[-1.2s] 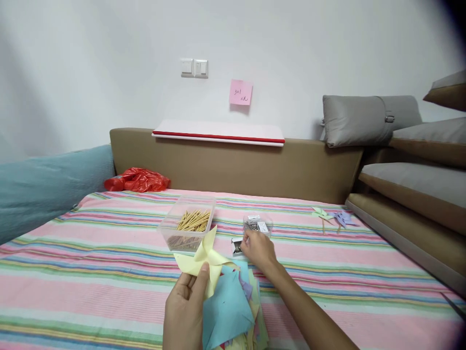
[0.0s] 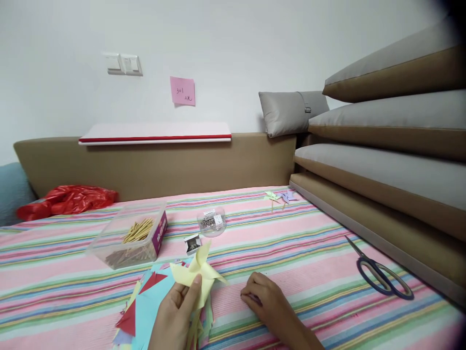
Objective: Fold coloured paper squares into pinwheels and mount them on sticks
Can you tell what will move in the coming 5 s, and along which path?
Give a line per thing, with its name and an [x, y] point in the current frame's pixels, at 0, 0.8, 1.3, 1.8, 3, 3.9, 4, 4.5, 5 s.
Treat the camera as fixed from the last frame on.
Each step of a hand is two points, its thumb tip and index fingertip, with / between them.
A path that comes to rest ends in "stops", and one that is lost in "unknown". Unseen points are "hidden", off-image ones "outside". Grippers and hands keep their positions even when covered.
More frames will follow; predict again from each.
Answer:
yellow paper pinwheel: [197, 274] [198, 274] [195, 276] [203, 274] [215, 278] [221, 281] [221, 280] [223, 282] [225, 284]
left hand: [207, 277]/[207, 277] [207, 275]/[207, 279] [204, 273]/[205, 278] [214, 279]/[211, 283] [221, 280]/[211, 274] [229, 288]/[222, 287] [229, 289]/[223, 291] [231, 291]/[230, 285] [233, 293]/[236, 282]
right hand: [246, 295]/[244, 304] [246, 296]/[243, 311] [250, 293]/[243, 303] [253, 288]/[244, 299] [235, 286]/[224, 294] [243, 285]/[234, 292] [242, 285]/[235, 295] stops

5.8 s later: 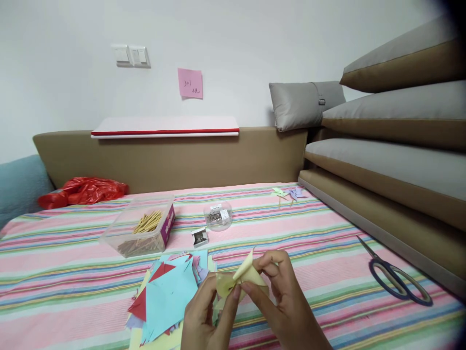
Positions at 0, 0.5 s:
right hand: [249, 280]/[257, 271] [251, 282]/[245, 289]

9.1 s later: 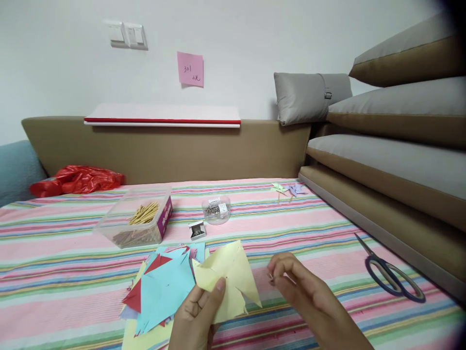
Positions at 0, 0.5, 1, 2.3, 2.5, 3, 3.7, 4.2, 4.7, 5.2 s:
yellow paper pinwheel: [228, 280] [232, 282] [234, 283] [236, 277] [240, 280] [233, 280] [238, 292] [236, 289] [236, 283] [239, 291]
left hand: [229, 279]/[222, 265] [235, 283]/[221, 261] [235, 284]/[224, 261] [224, 280]/[233, 274] [227, 278]/[234, 273] [234, 283]/[228, 278] [242, 292]/[238, 282] unknown
right hand: [275, 275]/[272, 286] [266, 283]/[263, 287] [264, 312]/[252, 316] [261, 296]/[251, 292] [255, 314]/[251, 316] [248, 303]/[242, 306] [252, 286]/[246, 282] [235, 316]/[234, 308] [241, 300]/[241, 312] [248, 283]/[243, 284]

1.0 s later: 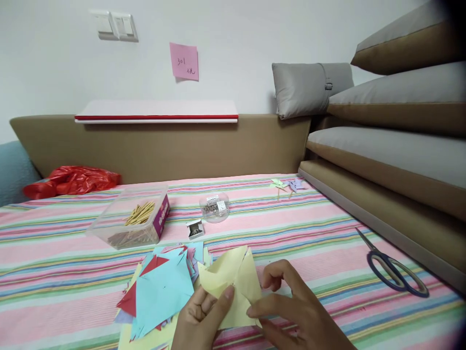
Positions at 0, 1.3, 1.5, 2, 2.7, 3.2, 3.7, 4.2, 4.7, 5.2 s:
yellow paper pinwheel: [232, 285] [234, 279] [238, 281] [230, 282] [235, 295] [233, 292] [233, 285] [236, 293] [233, 292] [231, 290]
left hand: [232, 286]/[222, 261] [220, 283]/[231, 275] [224, 281]/[232, 273] [231, 285]/[226, 279] [239, 295]/[236, 284] unknown
right hand: [263, 315]/[251, 320] [259, 298]/[249, 295] [254, 318]/[249, 320] [246, 307]/[239, 310] [251, 288]/[244, 284] [233, 320]/[232, 311] [239, 302]/[239, 315] [246, 286]/[240, 287] [246, 290]/[242, 297] [251, 293]/[247, 293]

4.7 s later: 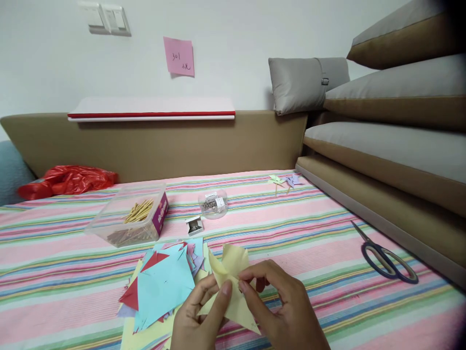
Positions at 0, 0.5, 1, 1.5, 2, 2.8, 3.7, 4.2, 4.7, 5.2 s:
yellow paper pinwheel: [232, 284] [231, 281] [226, 279] [234, 278] [235, 276] [231, 278] [223, 277] [233, 280] [243, 305] [241, 303]
left hand: [231, 282]/[229, 276] [231, 282]/[224, 271] [226, 280]/[221, 270] [234, 286]/[232, 281] [237, 286]/[234, 277] [231, 281]/[224, 271] [229, 281]/[221, 271] [233, 284]/[229, 274] [250, 304]/[244, 293] [245, 300]/[241, 288]
right hand: [245, 281]/[241, 288] [250, 283]/[245, 283] [247, 309]/[239, 315] [246, 287]/[241, 292] [248, 283]/[254, 279] [253, 277]/[250, 279] [247, 291]/[228, 278] [263, 283]/[247, 260] [253, 281]/[248, 285] [261, 287]/[246, 295]

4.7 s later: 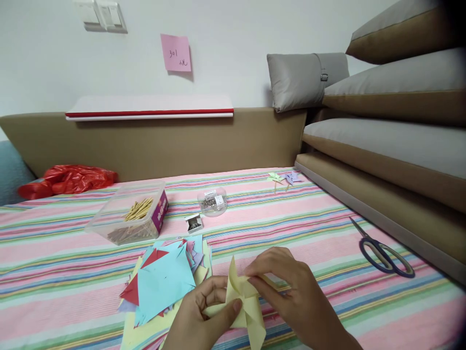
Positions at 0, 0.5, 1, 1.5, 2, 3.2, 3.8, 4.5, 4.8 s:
yellow paper pinwheel: [240, 298] [239, 297] [237, 291] [233, 288] [231, 280] [236, 276] [240, 280] [240, 279] [237, 284]
left hand: [247, 298]/[241, 288] [242, 294]/[239, 283] [240, 290]/[237, 281] [236, 286]/[233, 275] [234, 283]/[232, 270] [239, 279]/[228, 263] [233, 269]/[231, 270] [234, 269]/[237, 271] [231, 267]/[237, 265]
right hand: [251, 276]/[245, 280] [258, 281]/[244, 289] [249, 287]/[241, 291] [244, 285]/[239, 290] [247, 278]/[238, 283] [237, 274]/[241, 283] [240, 274]/[244, 266] [242, 275]/[244, 263] [243, 280]/[242, 264]

